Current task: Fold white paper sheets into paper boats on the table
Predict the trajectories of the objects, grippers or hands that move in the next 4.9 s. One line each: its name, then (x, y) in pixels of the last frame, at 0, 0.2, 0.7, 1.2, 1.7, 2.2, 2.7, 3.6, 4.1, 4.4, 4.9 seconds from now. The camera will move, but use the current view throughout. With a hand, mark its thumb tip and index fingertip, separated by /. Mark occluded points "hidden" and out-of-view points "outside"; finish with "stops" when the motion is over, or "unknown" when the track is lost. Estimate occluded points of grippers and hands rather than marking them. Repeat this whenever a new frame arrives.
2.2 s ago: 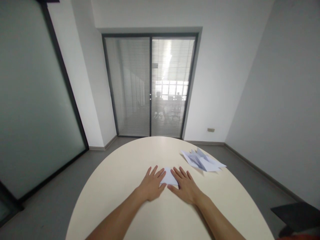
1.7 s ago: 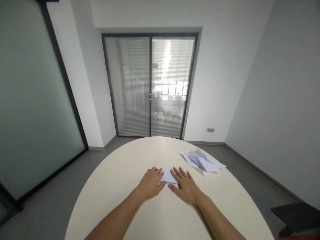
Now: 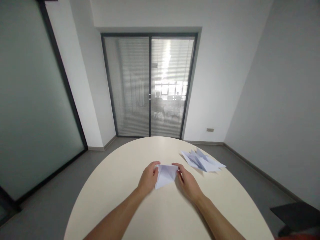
white folded paper sheet: (166, 175) (165, 175) (164, 175) (165, 174) (167, 180) (168, 183) (170, 183) (170, 180) (170, 180) (168, 178) (168, 178)
left hand: (157, 167)/(160, 163) (156, 167)/(159, 164) (157, 164)/(158, 166) (157, 171)/(160, 169) (167, 189)/(170, 173) (170, 192)/(172, 180) (171, 193)/(171, 179) (171, 193)/(171, 177) (171, 193)/(170, 175) (169, 191)/(168, 174) (164, 185)/(165, 179)
right hand: (178, 172)/(174, 165) (178, 173)/(172, 165) (176, 177)/(168, 170) (174, 181)/(164, 177) (174, 181)/(170, 182) (171, 182)/(169, 170) (171, 185)/(171, 171) (174, 182)/(172, 171) (174, 182)/(172, 172) (173, 182)/(168, 174) (175, 187)/(171, 178)

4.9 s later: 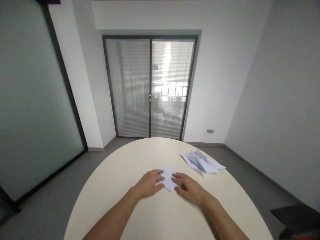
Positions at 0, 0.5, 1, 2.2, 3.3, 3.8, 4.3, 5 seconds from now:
white folded paper sheet: (169, 179) (168, 179) (168, 180) (168, 182) (169, 188) (170, 188) (168, 184) (168, 185)
left hand: (164, 186)/(166, 180) (163, 185)/(165, 181) (162, 178)/(163, 179) (159, 178)/(163, 172) (165, 187)/(168, 180) (164, 190)/(168, 177) (161, 182)/(167, 177) (163, 182)/(166, 178)
right hand: (175, 188)/(171, 179) (175, 188)/(172, 180) (176, 181)/(172, 180) (179, 180)/(171, 175) (175, 185)/(168, 180) (177, 180)/(172, 178) (180, 185)/(169, 178) (179, 180)/(177, 181)

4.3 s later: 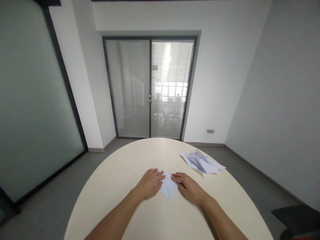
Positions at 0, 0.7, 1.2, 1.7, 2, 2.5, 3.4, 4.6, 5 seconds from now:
white folded paper sheet: (168, 185) (168, 185) (168, 185) (171, 171) (169, 170) (168, 177) (168, 181) (167, 175) (168, 177)
left hand: (161, 183)/(167, 177) (163, 182)/(166, 178) (162, 184)/(166, 179) (166, 180)/(170, 172) (168, 171)/(169, 172) (161, 177)/(162, 178) (158, 177)/(162, 177) (162, 179)/(162, 182) (160, 176)/(162, 178)
right hand: (181, 185)/(169, 178) (179, 181)/(177, 181) (176, 178)/(175, 178) (181, 172)/(180, 170) (174, 178)/(171, 178) (175, 180)/(169, 177) (177, 185)/(171, 182) (174, 184)/(171, 180) (176, 181)/(176, 186)

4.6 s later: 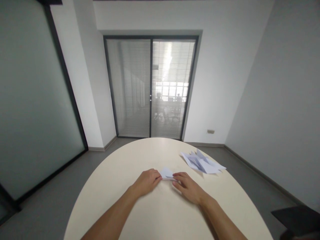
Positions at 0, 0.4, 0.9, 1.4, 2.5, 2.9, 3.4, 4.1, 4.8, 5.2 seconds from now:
left hand: (162, 178)/(162, 181) (161, 176)/(163, 178) (159, 177)/(166, 170) (163, 181)/(167, 179) (169, 189)/(169, 174) (168, 186)/(170, 176) unknown
right hand: (174, 184)/(171, 179) (176, 181)/(176, 185) (179, 179)/(174, 171) (175, 184)/(169, 178) (172, 185)/(170, 173) (172, 185)/(168, 173) (172, 183)/(169, 171) (173, 183)/(169, 175) (173, 185)/(170, 175) (173, 183)/(170, 177)

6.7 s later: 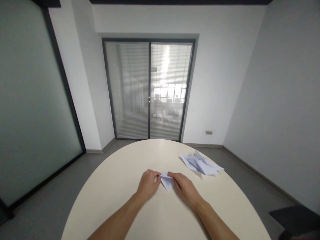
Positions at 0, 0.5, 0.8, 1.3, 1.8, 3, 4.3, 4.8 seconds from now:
left hand: (160, 177)/(162, 175) (161, 177)/(163, 176) (160, 178)/(162, 176) (160, 179)/(162, 176) (162, 180)/(163, 175) (164, 178)/(167, 179) (161, 176)/(163, 168) (165, 185)/(169, 177)
right hand: (174, 180)/(168, 175) (171, 186)/(164, 181) (170, 187)/(164, 184) (171, 188)/(168, 174) (171, 188)/(169, 173) (172, 178)/(168, 177) (172, 177)/(170, 167) (170, 186)/(164, 177)

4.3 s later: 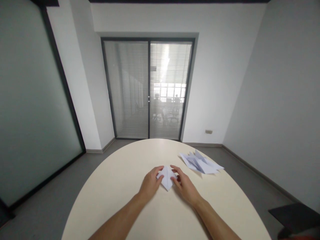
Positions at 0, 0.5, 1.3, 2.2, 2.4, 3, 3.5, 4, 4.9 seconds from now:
left hand: (161, 176)/(164, 168) (166, 185)/(169, 177) (166, 187)/(169, 180) (162, 185)/(163, 172) (163, 186)/(164, 173) (163, 187)/(165, 174) (164, 183)/(165, 170) (164, 174)/(166, 173) (158, 169)/(160, 171)
right hand: (173, 177)/(170, 167) (170, 186)/(165, 177) (170, 188)/(166, 178) (171, 189)/(169, 173) (171, 189)/(169, 173) (170, 189)/(171, 179) (171, 182)/(169, 171) (173, 174)/(170, 172) (176, 172)/(174, 173)

